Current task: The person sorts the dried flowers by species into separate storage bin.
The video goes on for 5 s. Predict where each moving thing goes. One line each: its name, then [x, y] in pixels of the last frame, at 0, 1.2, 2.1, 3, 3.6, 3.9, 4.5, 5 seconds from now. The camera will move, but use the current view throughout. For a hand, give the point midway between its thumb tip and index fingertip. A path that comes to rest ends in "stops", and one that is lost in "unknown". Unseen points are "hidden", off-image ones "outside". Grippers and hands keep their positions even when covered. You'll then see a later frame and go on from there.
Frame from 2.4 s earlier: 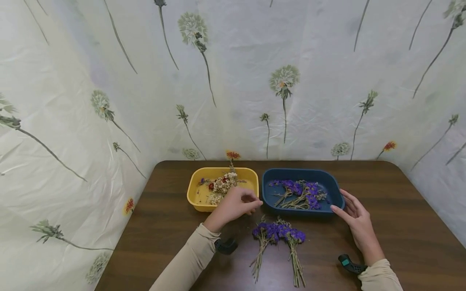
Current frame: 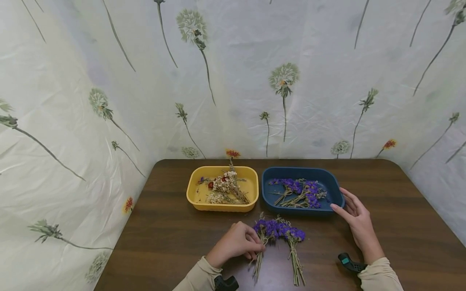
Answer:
bunch of purple dried flowers: [262, 241] [263, 233] [271, 213] [290, 191] [298, 190] [301, 192] stops
left hand: [271, 244] [269, 239] [274, 217] [287, 194] [295, 190] [299, 192] [298, 197] [298, 196]

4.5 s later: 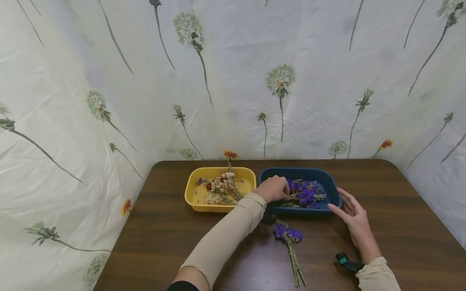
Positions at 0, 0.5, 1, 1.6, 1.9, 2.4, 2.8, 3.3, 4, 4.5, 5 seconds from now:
bunch of purple dried flowers: [290, 245] [290, 245] [290, 245] [290, 245] [290, 245] [290, 245] [287, 246] [286, 247] [287, 246] [290, 240] [288, 213]
left hand: [295, 197] [295, 196] [292, 193] [287, 208] [293, 234] [298, 255] [295, 256] [286, 251] [285, 249] [287, 242] [284, 218]

